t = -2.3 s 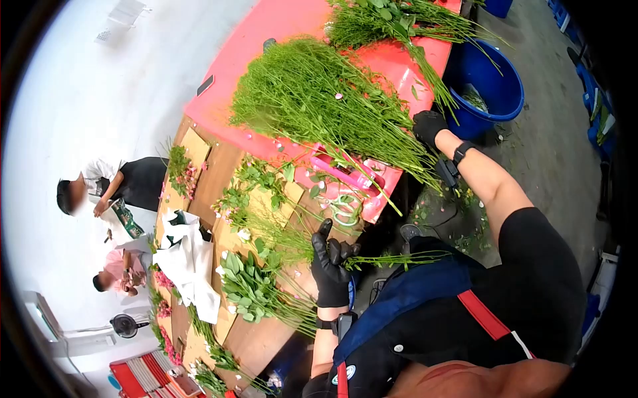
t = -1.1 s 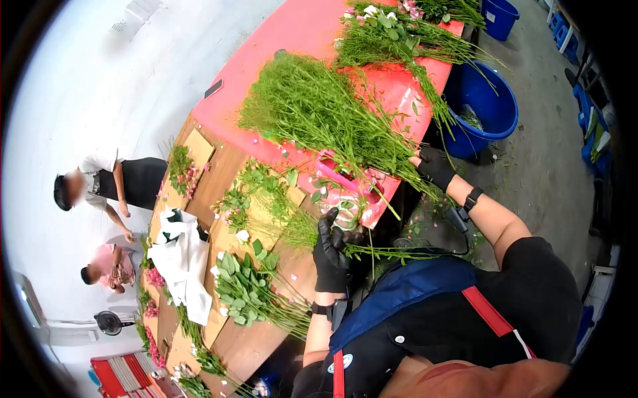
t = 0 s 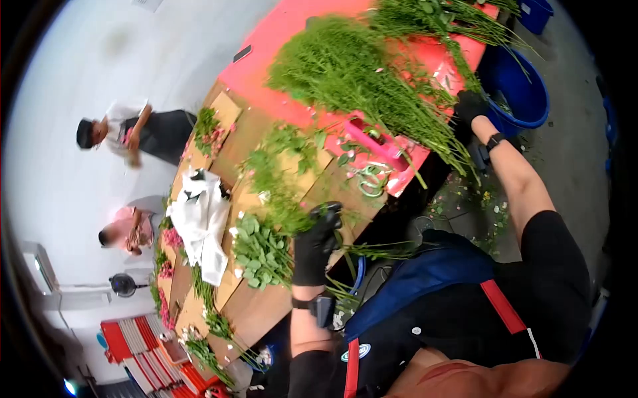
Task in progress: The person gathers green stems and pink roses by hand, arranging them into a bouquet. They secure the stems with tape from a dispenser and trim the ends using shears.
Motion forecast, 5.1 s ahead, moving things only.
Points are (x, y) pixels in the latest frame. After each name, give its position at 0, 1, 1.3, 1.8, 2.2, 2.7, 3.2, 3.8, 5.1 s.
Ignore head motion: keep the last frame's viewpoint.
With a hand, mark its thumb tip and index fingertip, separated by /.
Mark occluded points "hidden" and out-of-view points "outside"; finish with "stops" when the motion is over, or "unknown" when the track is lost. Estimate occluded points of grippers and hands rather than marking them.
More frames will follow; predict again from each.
bouquet of green stems and pale roses: (297, 223) (260, 264) (271, 253) (307, 226) (316, 180) (352, 130) (374, 132) (244, 257) (264, 301)
left hand: (331, 220)/(336, 213) (294, 252)/(272, 236) (300, 250)/(281, 234) (288, 210)/(290, 196) (312, 163)/(320, 150) (373, 117)/(381, 109) (368, 144)/(388, 128) (258, 265)/(263, 250) (264, 299)/(266, 290)
right hand: (457, 106)/(459, 97) (299, 241)/(310, 235) (371, 251)/(380, 246) (464, 139)/(466, 137) (447, 95)/(448, 101) (545, 109)/(541, 116) (494, 237)/(491, 239) (338, 280)/(345, 269) (326, 306)/(335, 298)

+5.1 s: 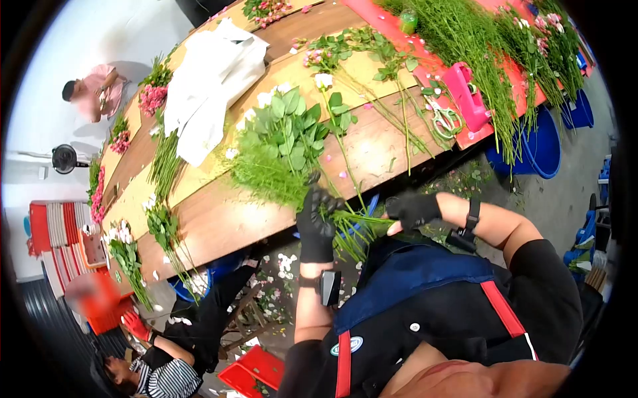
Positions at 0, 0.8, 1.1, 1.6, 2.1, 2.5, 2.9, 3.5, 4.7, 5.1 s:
bouquet of green stems and pale roses: (299, 194) (320, 149) (356, 125) (372, 132) (366, 137) (366, 140) (370, 144) (370, 147) (335, 162) (324, 183)
leafy rose stem with small buds: (384, 55) (393, 59) (395, 101) (394, 104) (423, 71) (442, 67) (388, 56) stops
left hand: (311, 188)/(317, 178) (339, 140)/(342, 133) (387, 128)/(384, 118) (412, 153)/(406, 137) (393, 138)/(399, 129) (393, 140)/(400, 132) (392, 146)/(399, 140) (411, 155)/(412, 146) (408, 181)/(394, 159) (384, 199)/(383, 183)
right hand: (389, 224)/(394, 219) (424, 88)/(421, 88) (435, 119)/(433, 119) (444, 111)/(443, 108) (468, 98)/(463, 99) (479, 99)/(475, 98) (400, 121)/(408, 122) (389, 98)/(394, 97) (430, 178)/(427, 179) (406, 203)/(399, 194)

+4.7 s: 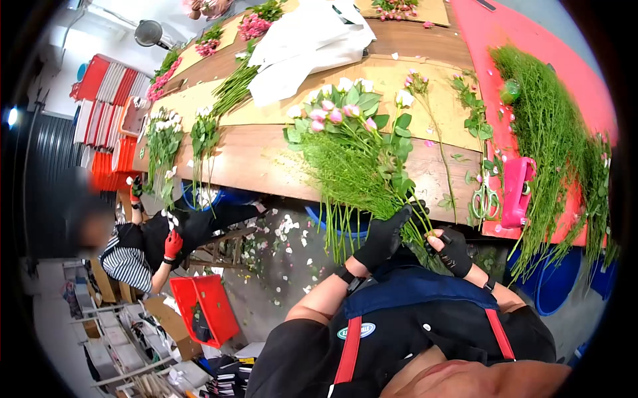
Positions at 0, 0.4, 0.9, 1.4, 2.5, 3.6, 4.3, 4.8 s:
bouquet of green stems and pale roses: (364, 174) (345, 185) (287, 208) (243, 213) (254, 196) (259, 205) (253, 201) (257, 198)
left hand: (411, 228)/(412, 204) (381, 229)/(389, 217) (303, 237)/(318, 223) (249, 229)/(270, 230) (267, 204)/(280, 198) (279, 228)/(286, 213) (275, 221)/(283, 207) (266, 217)/(279, 214)
right hand: (431, 238)/(429, 238) (397, 245)/(397, 233) (335, 261)/(335, 255) (286, 265)/(296, 258) (313, 225)/(312, 213) (376, 191)/(384, 191) (356, 180)/(360, 179) (295, 246)/(299, 244)

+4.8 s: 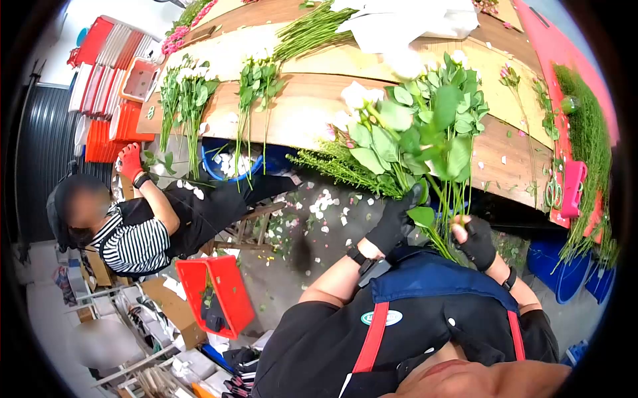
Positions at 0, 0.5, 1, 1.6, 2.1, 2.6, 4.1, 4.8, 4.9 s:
bouquet of green stems and pale roses: (391, 164) (390, 164) (439, 144) (521, 185) (545, 214) (542, 205) (560, 236) (570, 199) (578, 182)
left hand: (411, 191)/(420, 188) (421, 197)/(425, 191) (472, 200)/(472, 187) (561, 223)/(561, 219) (573, 243)/(573, 240) (576, 232)/(572, 221) (585, 243)/(579, 243) (590, 242)/(596, 230) unknown
right hand: (456, 228)/(455, 224) (437, 248)/(441, 230) (470, 225)/(472, 208) (569, 246)/(571, 231) (587, 236)/(586, 237) (592, 228)/(591, 228) (591, 247)/(592, 235) (594, 263)/(602, 253) (591, 265)/(598, 255)

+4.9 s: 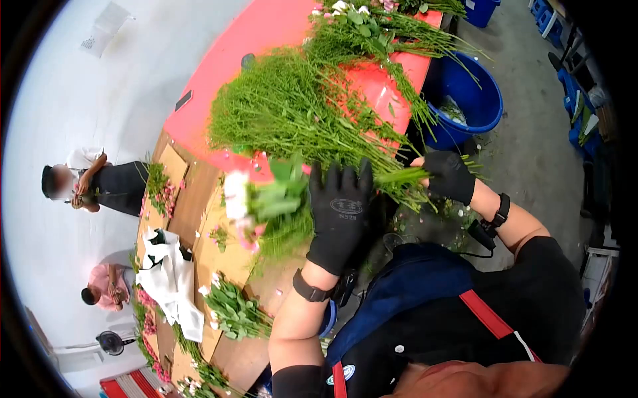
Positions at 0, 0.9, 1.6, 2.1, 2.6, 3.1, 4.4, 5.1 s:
bouquet of green stems and pale roses: (304, 199) (368, 41) stops
bunch of feathery green stems: hidden (344, 91) (302, 160) (260, 291) (276, 309) (281, 288) (266, 329) (273, 397)
left hand: (370, 195)/(361, 170) (344, 237)/(329, 221) (324, 222)/(316, 203) (308, 301)/(304, 288) (322, 300)/(314, 293) (334, 302)/(331, 291) (279, 322)/(282, 314) (271, 388)/(269, 381)
right hand: (424, 183)/(414, 162) (376, 111)/(380, 106) (386, 195)/(387, 190) (335, 291)/(335, 283) (354, 309)/(352, 305) (336, 298)/(337, 295) (348, 318)/(349, 311) (297, 338)/(295, 328)

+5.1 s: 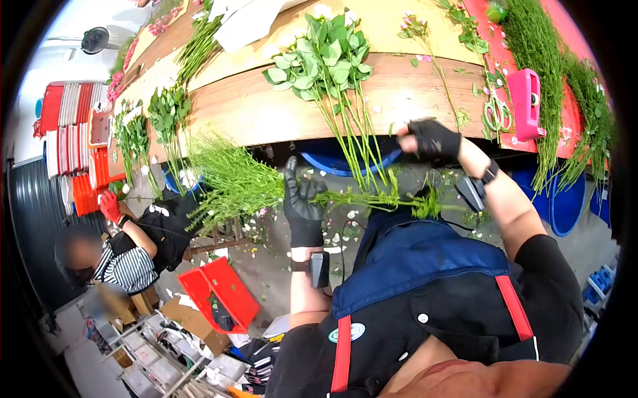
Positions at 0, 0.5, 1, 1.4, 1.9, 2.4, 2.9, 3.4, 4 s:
bunch of feathery green stems: (271, 189) (267, 176) (320, 113) (295, 97) (302, 77) (295, 78) (311, 77) (298, 109) (295, 148)
bunch of deep pink spray roses: outside outside outside outside outside outside outside (536, 13) (416, 57)
left hand: (288, 174)/(295, 162) (294, 166)/(306, 159) (346, 119)/(353, 109) (346, 102)/(337, 81) (352, 80)/(346, 79) (352, 76)/(344, 74) (357, 88)/(349, 76) (322, 100)/(338, 99) (312, 136)/(331, 134)
right hand: (406, 150)/(403, 140) (380, 97)/(388, 96) (473, 86)/(475, 81) outside outside outside outside unknown

